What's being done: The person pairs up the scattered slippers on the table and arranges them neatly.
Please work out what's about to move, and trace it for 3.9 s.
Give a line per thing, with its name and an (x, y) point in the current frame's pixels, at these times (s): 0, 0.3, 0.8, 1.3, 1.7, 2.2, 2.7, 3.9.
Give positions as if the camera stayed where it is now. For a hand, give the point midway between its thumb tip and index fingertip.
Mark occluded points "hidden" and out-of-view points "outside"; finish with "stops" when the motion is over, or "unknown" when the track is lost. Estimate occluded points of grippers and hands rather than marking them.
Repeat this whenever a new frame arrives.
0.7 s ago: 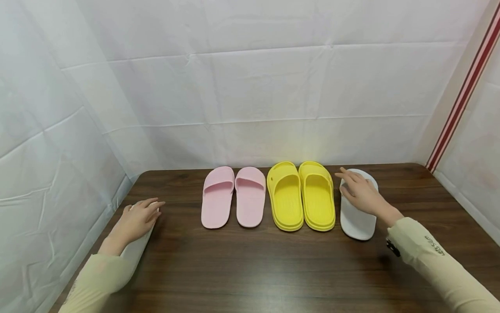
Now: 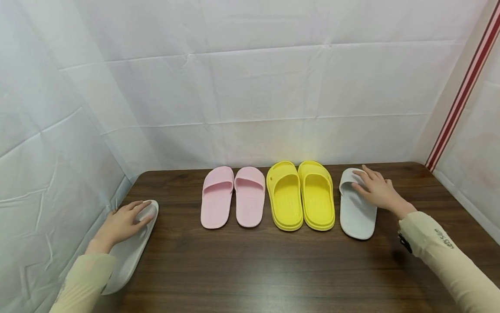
light gray slipper: (128, 247) (128, 247) (128, 247) (128, 246) (133, 247) (138, 248) (147, 244) (204, 213)
light gray slipper: (359, 203) (359, 203) (359, 203) (359, 203) (359, 204) (364, 206) (368, 208) (378, 216)
left hand: (153, 206) (150, 209) (146, 209) (144, 209) (146, 209) (150, 210) (154, 207) (202, 178)
right hand: (343, 177) (344, 178) (345, 177) (345, 176) (346, 177) (349, 179) (353, 181) (362, 187)

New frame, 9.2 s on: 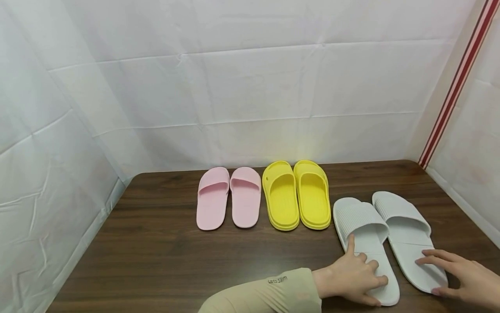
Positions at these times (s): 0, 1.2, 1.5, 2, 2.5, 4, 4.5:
light gray slipper: (365, 248) (361, 234) (357, 226) (354, 214) (351, 205) (348, 197) (348, 196)
light gray slipper: (409, 240) (407, 235) (405, 233) (401, 225) (397, 216) (386, 194) (385, 192)
left hand: (369, 287) (362, 270) (357, 260) (351, 246) (346, 233) (354, 231) (355, 234)
right hand: (412, 273) (408, 269) (406, 267) (398, 256) (392, 245) (383, 219) (383, 217)

